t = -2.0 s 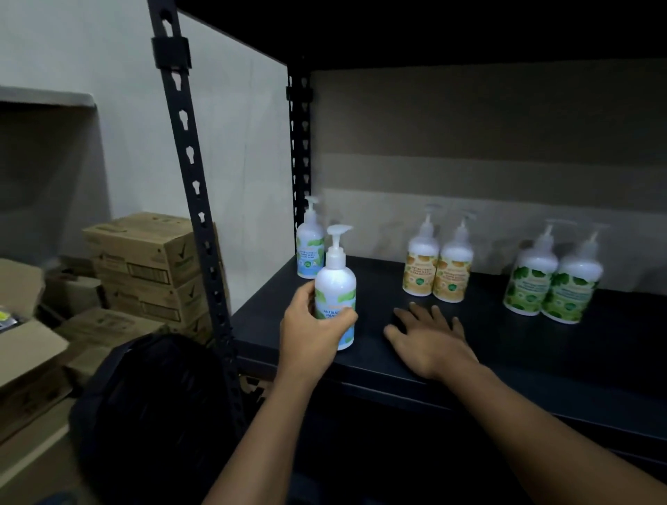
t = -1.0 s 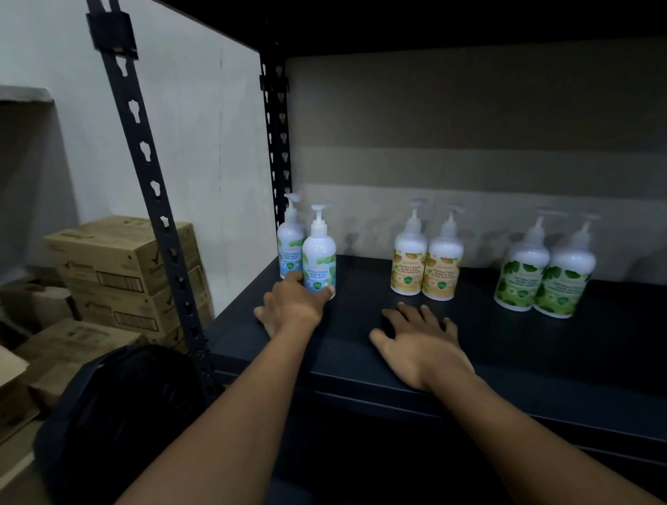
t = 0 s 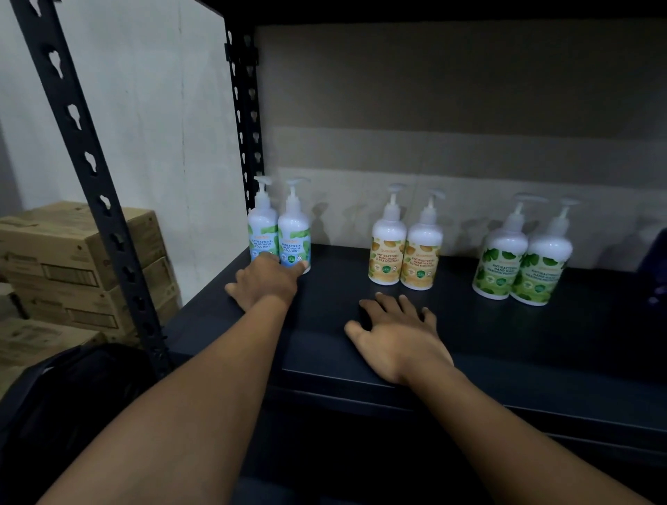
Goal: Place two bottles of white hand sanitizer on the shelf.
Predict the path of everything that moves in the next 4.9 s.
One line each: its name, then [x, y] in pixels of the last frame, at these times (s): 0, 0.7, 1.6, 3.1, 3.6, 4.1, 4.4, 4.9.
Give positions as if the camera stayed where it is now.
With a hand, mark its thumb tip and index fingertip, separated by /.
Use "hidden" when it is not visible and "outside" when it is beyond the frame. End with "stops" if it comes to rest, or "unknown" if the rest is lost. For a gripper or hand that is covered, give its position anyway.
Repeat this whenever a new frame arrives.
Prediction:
left hand: [303, 260]/[283, 273] [315, 295]/[284, 288] outside outside outside outside [500, 503]/outside outside
right hand: [351, 319]/[359, 299] [367, 340]/[373, 334] outside outside outside outside outside outside

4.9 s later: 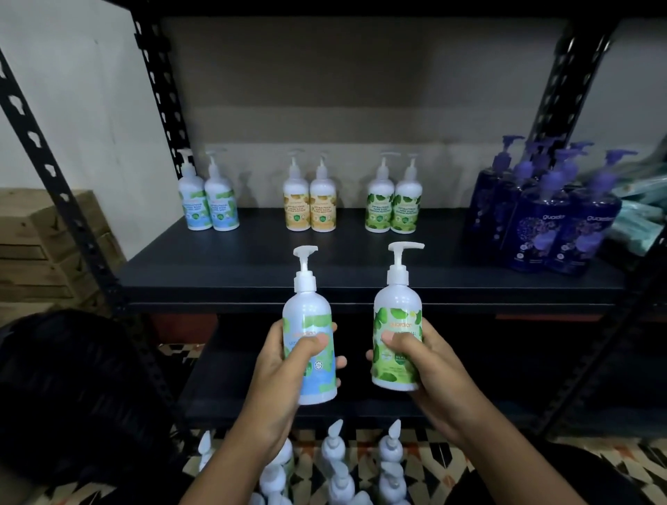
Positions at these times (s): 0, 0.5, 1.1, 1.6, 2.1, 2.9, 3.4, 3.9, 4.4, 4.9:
white pump bottle with blue label: [308, 340] [324, 227] [320, 217] [317, 221] [315, 222] [311, 225] [305, 228] [224, 220] [161, 213] [164, 218]
white pump bottle with green label: [397, 331] [404, 240] [382, 215] stops
left hand: [325, 336]/[323, 320] [347, 244]/[323, 233] [338, 237]/[319, 223] [336, 242]/[315, 228] [329, 242]/[312, 228] [327, 245]/[310, 232] [322, 248]/[304, 234] [260, 242]/[235, 221] [196, 230]/[169, 213] [196, 242]/[166, 231]
right hand: [383, 339]/[378, 323] [375, 256]/[398, 240] [366, 230]/[382, 211] [370, 241]/[391, 222] [375, 235]/[393, 220] [375, 230]/[391, 220] [372, 229]/[396, 220] [278, 248]/[290, 237] [259, 255]/[273, 244] [259, 256]/[273, 244]

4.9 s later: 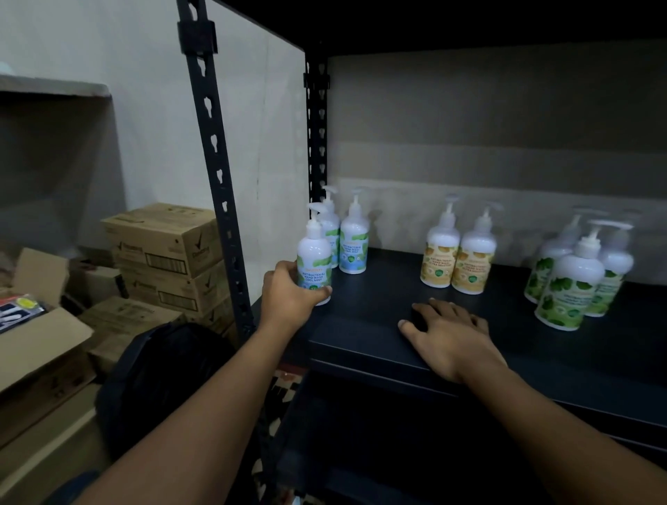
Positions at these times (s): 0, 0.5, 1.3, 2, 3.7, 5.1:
white pump bottle with blue label: [314, 264] [320, 250] stops
left hand: [331, 288]/[302, 272] [329, 271]/[308, 263] [337, 279]/[300, 268] outside outside outside
right hand: [403, 319]/[413, 303] [403, 318]/[412, 301] [404, 319]/[416, 307] outside outside outside

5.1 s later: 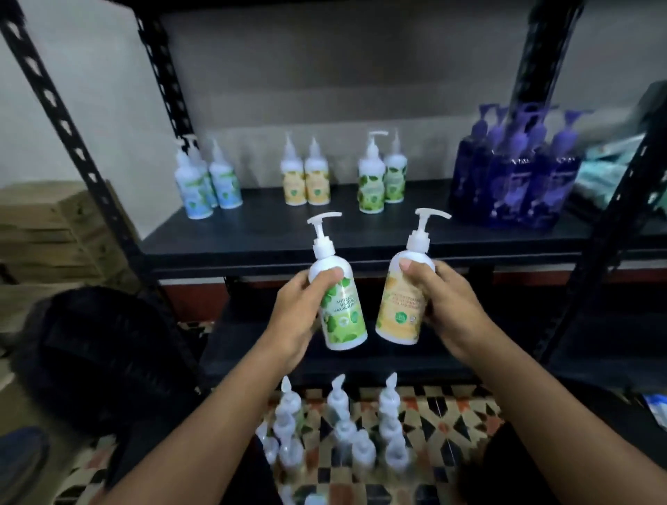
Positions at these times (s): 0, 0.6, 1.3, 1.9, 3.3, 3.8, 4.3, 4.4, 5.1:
white pump bottle with green label: [337, 297] [312, 309] [288, 229] [229, 183] [216, 195] [216, 197] [240, 195] [250, 195] [399, 178]
white pump bottle with orange label: [405, 292] [378, 299] [370, 225] [294, 183] [289, 186] stops
left hand: [341, 274]/[341, 279] [309, 284]/[330, 297] [314, 240]/[299, 233] [255, 189]/[246, 187] [244, 201]/[233, 197] [243, 203]/[233, 199] [266, 203]/[255, 198] [275, 204]/[265, 197] [419, 193]/[400, 179]
right hand: [401, 267]/[400, 270] [387, 263]/[364, 286] [352, 241]/[371, 223] [284, 195]/[300, 179] [286, 207]/[300, 199] [287, 206]/[301, 200] [304, 204]/[322, 197] [318, 208]/[330, 203] [430, 217]/[433, 213]

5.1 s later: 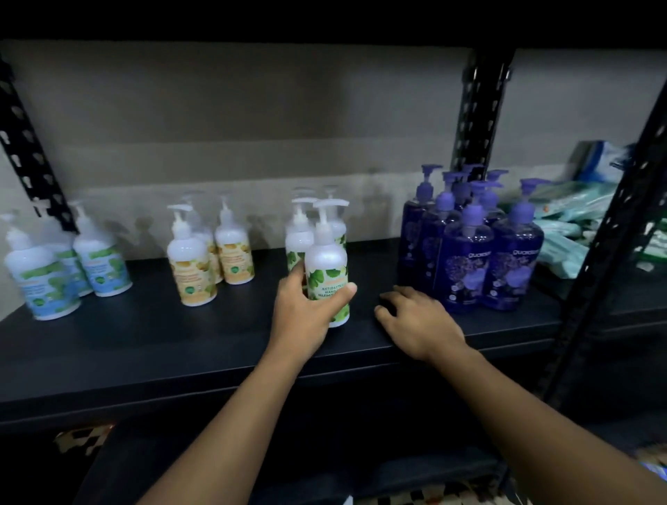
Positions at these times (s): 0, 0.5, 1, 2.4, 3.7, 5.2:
white pump bottle with green label: [327, 277] [339, 276] [337, 262] [333, 256] stops
white pump bottle with orange label: hidden hidden hidden outside outside [179, 496]
white pump bottle with orange label: hidden hidden hidden outside outside [292, 481]
left hand: [359, 286]/[334, 264] [365, 302]/[322, 282] [348, 284]/[323, 279] [348, 340]/[333, 343] outside [235, 398]/[233, 396]
right hand: [376, 304]/[381, 293] [379, 305]/[382, 294] [379, 305]/[382, 294] [393, 345]/[390, 339] outside [313, 377]/[312, 386]

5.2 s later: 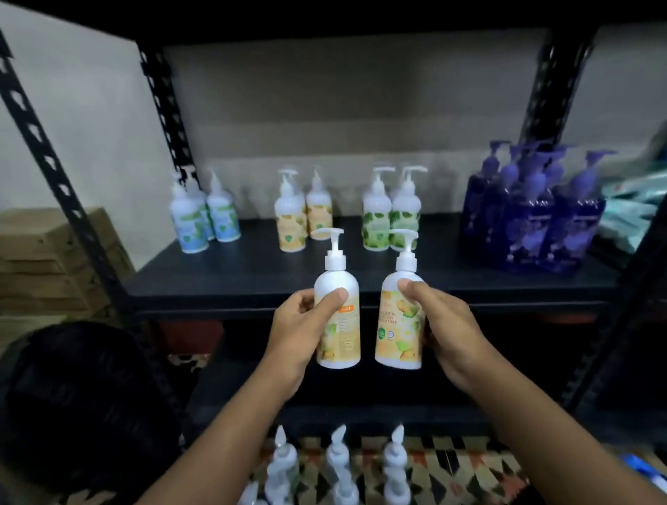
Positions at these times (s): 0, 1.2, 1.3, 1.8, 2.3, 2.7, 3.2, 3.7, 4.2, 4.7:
white pump bottle with orange label: [337, 312] [273, 299] [273, 301] [268, 295] [275, 297] [273, 294] [268, 232] [252, 215] [245, 219] [237, 217]
white pump bottle with orange label: [400, 313] [342, 293] [341, 292] [341, 294] [334, 294] [333, 290] [321, 236] [305, 214] stops
left hand: [344, 294]/[337, 299] [294, 313]/[286, 295] [296, 311]/[283, 295] [304, 309]/[277, 287] [309, 310]/[284, 295] [304, 303]/[282, 294] [304, 262]/[273, 243] [284, 242]/[259, 226] [280, 246]/[254, 229] [275, 245]/[247, 228]
right hand: [398, 286]/[393, 299] [338, 302]/[339, 293] [339, 299]/[342, 290] [329, 313]/[350, 289] [327, 312]/[346, 293] [329, 308]/[343, 288] [314, 271]/[340, 233] [300, 241]/[322, 210] [298, 255]/[325, 228] [305, 246]/[325, 230]

